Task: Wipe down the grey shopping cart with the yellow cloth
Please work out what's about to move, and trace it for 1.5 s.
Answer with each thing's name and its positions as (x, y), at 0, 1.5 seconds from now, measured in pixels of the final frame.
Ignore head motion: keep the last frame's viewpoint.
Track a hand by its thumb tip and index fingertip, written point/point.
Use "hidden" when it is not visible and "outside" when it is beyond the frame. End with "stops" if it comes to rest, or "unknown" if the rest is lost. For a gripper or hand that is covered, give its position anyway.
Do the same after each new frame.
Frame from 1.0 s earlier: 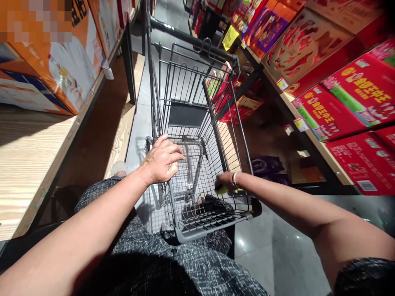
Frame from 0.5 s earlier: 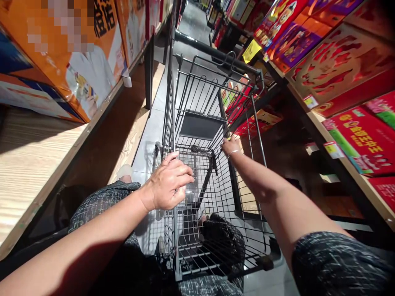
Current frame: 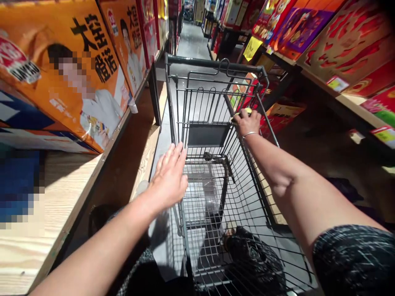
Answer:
grey wire shopping cart: (215, 169) (239, 159)
yellow cloth: (246, 113) (217, 102)
left hand: (186, 180)/(190, 152) (171, 180)/(172, 156)
right hand: (237, 121)/(235, 121) (208, 112)/(213, 97)

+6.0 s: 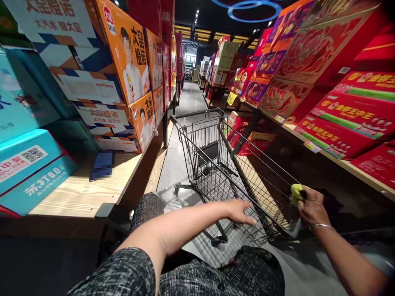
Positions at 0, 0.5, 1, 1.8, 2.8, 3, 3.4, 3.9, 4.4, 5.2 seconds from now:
grey wire shopping cart: (225, 174) (220, 172) (213, 169) (213, 167) (218, 165) (219, 166) (216, 165) (218, 163) (213, 162) (213, 161)
yellow cloth: (297, 192) (259, 166) (196, 161) (191, 168) (191, 184) (195, 170) (214, 164) (205, 163) (243, 160) (196, 173)
left hand: (259, 226)/(253, 204) (171, 136)/(166, 130) (150, 141)/(171, 144) (154, 154)/(173, 153) (170, 162)/(170, 166) (176, 164)/(182, 157) (186, 170)/(183, 165) (192, 174)/(190, 174) (183, 175)/(181, 171) (180, 170)/(178, 168)
right hand: (298, 202)/(297, 190) (256, 175)/(259, 162) (200, 171)/(193, 160) (191, 181)/(181, 181) (191, 193)/(185, 193) (194, 181)/(185, 176) (214, 171)/(207, 166) (207, 172)/(202, 160) (242, 169)/(239, 158) (195, 181)/(189, 179)

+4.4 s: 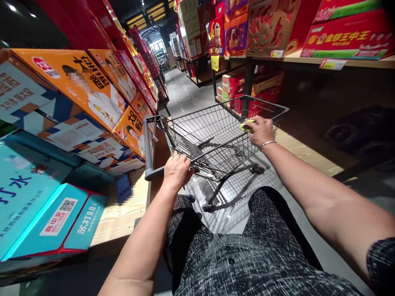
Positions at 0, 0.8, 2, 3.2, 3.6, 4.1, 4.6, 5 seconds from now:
grey wire shopping cart: (214, 144) (213, 142) (211, 141) (209, 137) (209, 132) (203, 135) (204, 132) (203, 131)
yellow cloth: (248, 125) (205, 161) (221, 172) (244, 126) (212, 137) (262, 119) (213, 139) (227, 166)
left hand: (191, 169)/(187, 166) (186, 166)/(183, 165) (186, 163)/(183, 163) (203, 156)/(196, 152) (203, 153)/(196, 149) (195, 149)/(188, 145) (202, 142)/(205, 137) (205, 145)/(205, 139)
right hand: (250, 134)/(243, 125) (208, 168)/(200, 168) (224, 177)/(218, 175) (245, 133)/(239, 125) (217, 140)/(211, 134) (266, 124)/(262, 117) (216, 148)/(207, 144) (227, 170)/(221, 169)

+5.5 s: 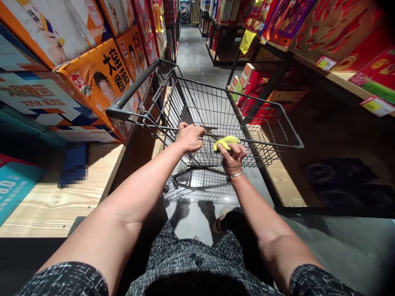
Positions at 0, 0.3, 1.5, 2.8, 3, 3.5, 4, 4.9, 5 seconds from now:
grey wire shopping cart: (209, 125) (210, 126) (222, 121) (216, 121) (213, 120) (212, 120) (215, 119) (212, 121) (212, 121)
yellow cloth: (226, 143) (222, 167) (262, 149) (242, 141) (269, 154) (255, 155) (228, 181) (223, 185) (228, 182)
left hand: (199, 140)/(206, 136) (200, 143)/(206, 138) (205, 128)/(204, 127) (226, 149)/(232, 142) (226, 148)/(233, 141) (220, 136)/(219, 136) (233, 146)/(231, 144) (221, 143)/(221, 143) (219, 142)/(218, 142)
right hand: (224, 154)/(219, 146) (223, 174)/(217, 168) (258, 162)/(253, 151) (242, 154)/(239, 136) (273, 172)/(269, 152) (254, 168)/(248, 155) (222, 186)/(217, 186) (222, 193)/(216, 189) (228, 191)/(220, 183)

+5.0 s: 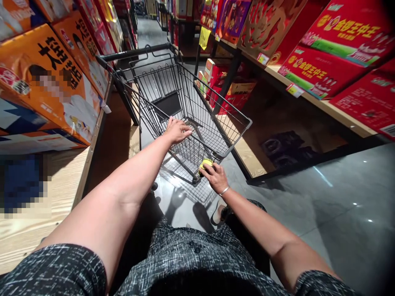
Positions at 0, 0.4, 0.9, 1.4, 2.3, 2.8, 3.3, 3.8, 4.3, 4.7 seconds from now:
grey wire shopping cart: (182, 113) (181, 113) (178, 114) (176, 114) (180, 113) (182, 115) (184, 114) (181, 114) (175, 115) (174, 113)
yellow cloth: (206, 166) (206, 166) (203, 156) (232, 138) (202, 164) (197, 177) (208, 165) (208, 163) (195, 174) (191, 149)
left hand: (192, 132)/(191, 132) (191, 146)/(202, 141) (187, 149)/(196, 145) (203, 152)/(195, 147) (197, 151)/(194, 149) (199, 148)/(192, 148) (213, 155)/(207, 160) (201, 159)/(196, 162) (183, 162)/(182, 162) (189, 167)/(186, 157)
right hand: (207, 174)/(199, 169) (204, 176)/(198, 174) (210, 164)/(198, 160) (235, 147)/(230, 135) (203, 174)/(195, 169) (204, 182)/(195, 179) (211, 175)/(208, 166) (213, 169)/(210, 160) (202, 180)/(195, 174) (200, 154)/(189, 148)

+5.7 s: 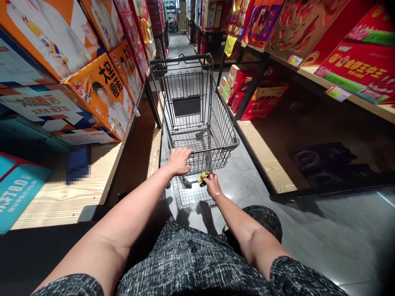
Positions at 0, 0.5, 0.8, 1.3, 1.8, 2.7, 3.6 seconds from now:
grey wire shopping cart: (192, 115) (188, 115) (187, 114) (188, 114) (186, 113) (180, 117) (182, 117)
yellow cloth: (203, 178) (208, 152) (198, 175) (214, 149) (205, 166) (206, 157) (214, 147)
left hand: (188, 165)/(193, 152) (181, 160)/(185, 151) (176, 157)/(180, 150) (196, 159)/(202, 146) (186, 157)/(193, 148) (172, 159)/(178, 155) (196, 165)/(200, 155)
right hand: (209, 181)/(200, 178) (210, 160)/(202, 153) (204, 179)/(196, 175) (217, 158)/(211, 149) (212, 172)/(203, 165) (208, 163)/(203, 156) (215, 159)/(211, 148)

